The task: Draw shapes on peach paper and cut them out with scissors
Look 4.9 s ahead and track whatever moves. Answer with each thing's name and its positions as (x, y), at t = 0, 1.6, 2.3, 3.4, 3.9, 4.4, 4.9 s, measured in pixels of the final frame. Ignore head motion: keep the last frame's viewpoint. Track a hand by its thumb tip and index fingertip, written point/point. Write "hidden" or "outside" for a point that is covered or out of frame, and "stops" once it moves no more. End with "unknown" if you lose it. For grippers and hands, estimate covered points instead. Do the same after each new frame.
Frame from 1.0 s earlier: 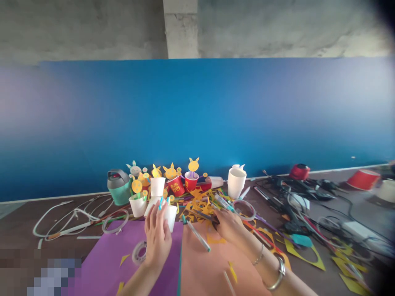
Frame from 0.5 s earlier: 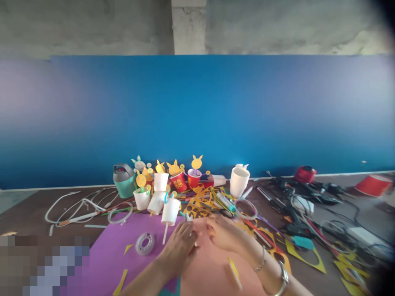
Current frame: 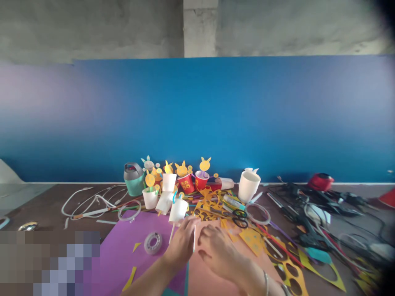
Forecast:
white marker with teal end: (196, 235) (200, 222) (190, 208) (200, 212) (205, 223) (203, 217) (204, 218)
left hand: (194, 231)/(203, 222) (193, 236)/(202, 228) (188, 220)/(191, 210) (191, 222)/(196, 215) (199, 227)/(201, 233) (198, 224)/(200, 229) (197, 225)/(202, 227)

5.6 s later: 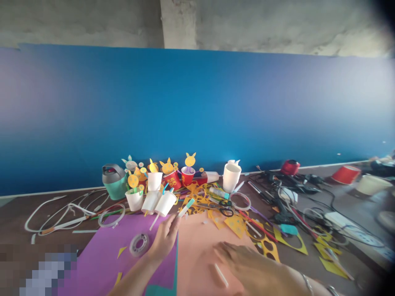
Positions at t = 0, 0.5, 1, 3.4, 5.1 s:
peach paper sheet: (207, 255) (202, 226) (219, 180) (196, 259) (194, 264)
white marker with teal end: (186, 208) (170, 204) (153, 199) (155, 193) (198, 208)
right hand: (233, 292)/(212, 253) (238, 195)/(228, 194) (249, 169)/(249, 172) (204, 220)/(205, 228) (202, 206)/(204, 216)

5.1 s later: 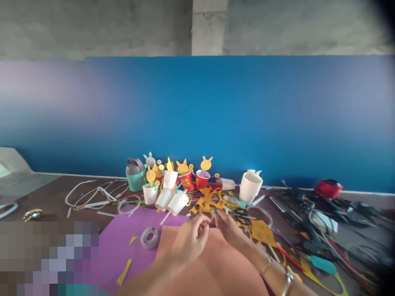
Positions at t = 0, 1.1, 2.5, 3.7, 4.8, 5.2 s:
white marker with teal end: (210, 214) (231, 225) (240, 218) (235, 224) (237, 229) (243, 243)
clear tape roll: (149, 238) (213, 243) (217, 233) stops
left hand: (208, 226)/(213, 224) (217, 245)/(218, 236) (217, 247)/(215, 227) (219, 245)/(216, 230) stops
right hand: (215, 213)/(216, 223) (230, 213)/(223, 208) (228, 217)/(229, 221) (227, 222)/(229, 229) (229, 227)/(232, 235) (232, 235)/(235, 246)

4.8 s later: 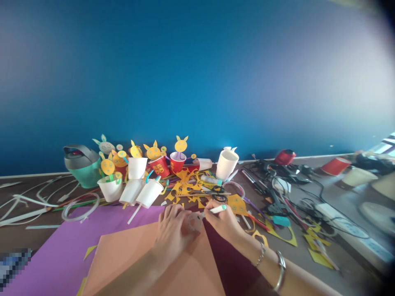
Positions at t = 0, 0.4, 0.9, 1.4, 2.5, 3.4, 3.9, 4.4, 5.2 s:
white marker with teal end: (215, 210) (221, 224) (222, 233) (224, 238) (227, 220) (197, 223) (194, 219) (190, 222) (211, 195)
left hand: (195, 230)/(193, 214) (196, 230)/(193, 216) (199, 232)/(193, 215) (199, 230)/(192, 214) (198, 231)/(193, 215) (186, 243)/(193, 226) (208, 251)/(211, 229) (206, 258)/(212, 237) unknown
right hand: (207, 210)/(209, 217) (210, 218)/(213, 228) (211, 227)/(215, 238) (210, 233)/(211, 242) (218, 214)/(212, 217) (198, 223)/(194, 221) (200, 219)/(193, 219) (194, 219)/(193, 220) (205, 192)/(204, 198)

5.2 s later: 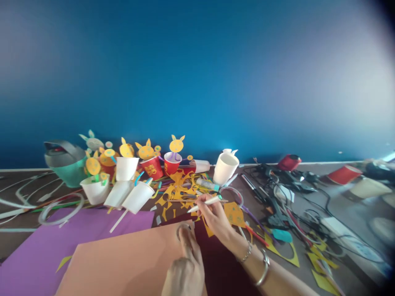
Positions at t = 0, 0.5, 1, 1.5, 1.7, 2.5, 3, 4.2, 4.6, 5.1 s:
right hand: (198, 200)/(197, 207) (202, 206)/(207, 214) (203, 206)/(209, 213) (203, 207)/(208, 214) (204, 207)/(208, 213) (203, 207)/(207, 214) (203, 208)/(209, 214) stops

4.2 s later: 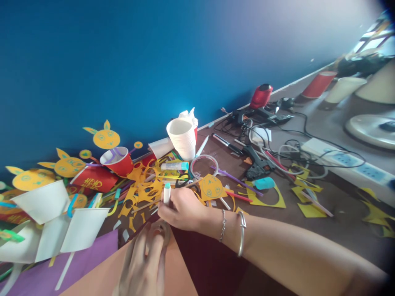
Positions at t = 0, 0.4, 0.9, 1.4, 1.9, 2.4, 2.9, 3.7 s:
white marker with teal end: (167, 196) (167, 196) (167, 196) (166, 196) (166, 196) (165, 197) (163, 198) (140, 207)
clear tape roll: (160, 232) (160, 231) (159, 232) (160, 232) (159, 232) (159, 234) (158, 234) (154, 239)
left hand: (157, 250)/(162, 229) (159, 248)/(163, 230) (158, 248)/(163, 230) (151, 255)/(162, 230) (150, 255)/(163, 230) (148, 255)/(162, 232) (146, 257)/(163, 232) (152, 261)/(161, 235)
right hand: (163, 208)/(172, 211) (163, 208)/(174, 211) (163, 208)/(173, 211) (163, 208)/(172, 212) (162, 208)/(169, 214) (161, 209)/(168, 214) (160, 210)/(167, 214) (138, 212)/(147, 221)

